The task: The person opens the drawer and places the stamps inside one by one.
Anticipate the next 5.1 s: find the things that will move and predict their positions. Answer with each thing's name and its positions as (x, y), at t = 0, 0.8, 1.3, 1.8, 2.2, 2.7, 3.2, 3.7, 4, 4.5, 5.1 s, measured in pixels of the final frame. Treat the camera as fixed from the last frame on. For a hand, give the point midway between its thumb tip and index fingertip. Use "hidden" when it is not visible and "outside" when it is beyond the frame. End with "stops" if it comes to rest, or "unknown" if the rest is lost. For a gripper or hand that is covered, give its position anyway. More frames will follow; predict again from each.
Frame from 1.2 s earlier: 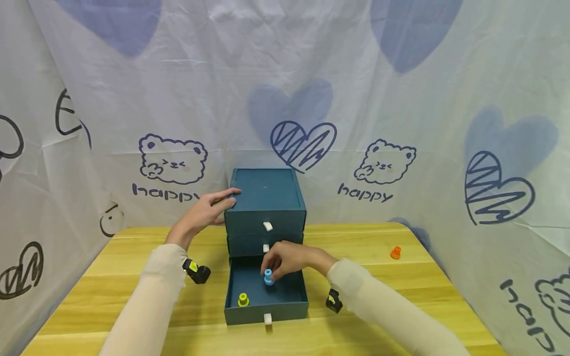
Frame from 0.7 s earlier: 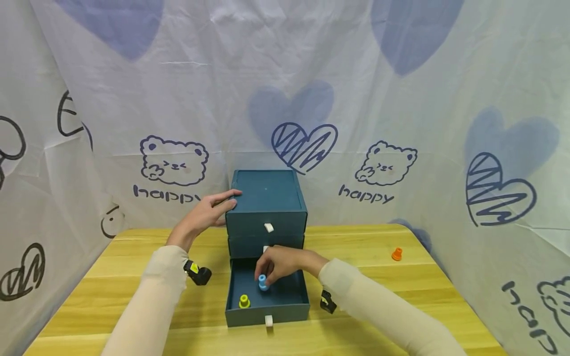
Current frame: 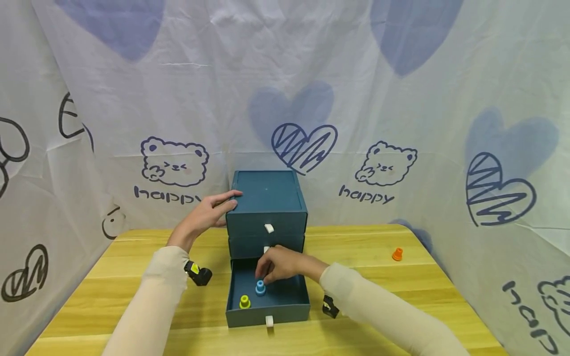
orange stamp: (397, 254) (397, 254) (397, 254) (397, 254) (397, 254) (397, 254) (397, 254) (396, 255) (395, 256) (383, 250) (364, 248)
right hand: (260, 275) (288, 259) (328, 246) (361, 238) (377, 235) (386, 240) (389, 244) (390, 247) (389, 249) (375, 244) (357, 243)

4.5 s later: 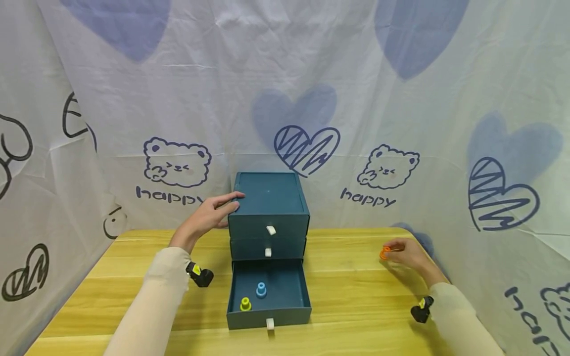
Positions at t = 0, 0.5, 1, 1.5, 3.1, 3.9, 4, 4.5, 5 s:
orange stamp: (385, 253) (366, 251) (350, 252) (334, 257) (297, 274) (285, 283) (284, 284) (281, 288) (280, 288)
right hand: (377, 247) (358, 245) (344, 245) (329, 252) (293, 270) (282, 276) stops

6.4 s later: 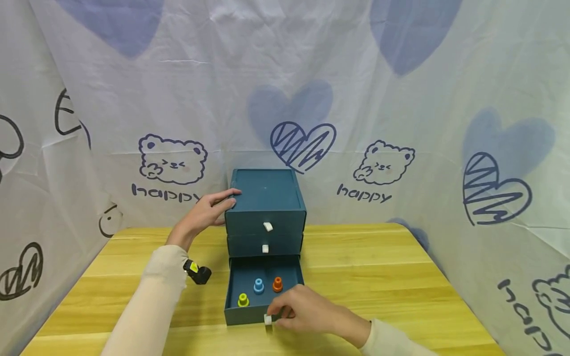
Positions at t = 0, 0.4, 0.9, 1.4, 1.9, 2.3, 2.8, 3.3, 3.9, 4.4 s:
blue stamp: (258, 286) (258, 286) (258, 286) (258, 280) (258, 270) (258, 262) hidden hidden hidden hidden
orange stamp: (278, 284) (278, 284) (278, 284) (277, 279) (277, 269) (275, 262) hidden hidden hidden hidden
teal drawer with white tab: (265, 295) (266, 295) (265, 294) (265, 290) (265, 283) (264, 277) (264, 271) (263, 268) (263, 266) hidden
right hand: (271, 314) (268, 317) (266, 316) (263, 309) (264, 295) (263, 285) (262, 274) (263, 268) (262, 264) unknown

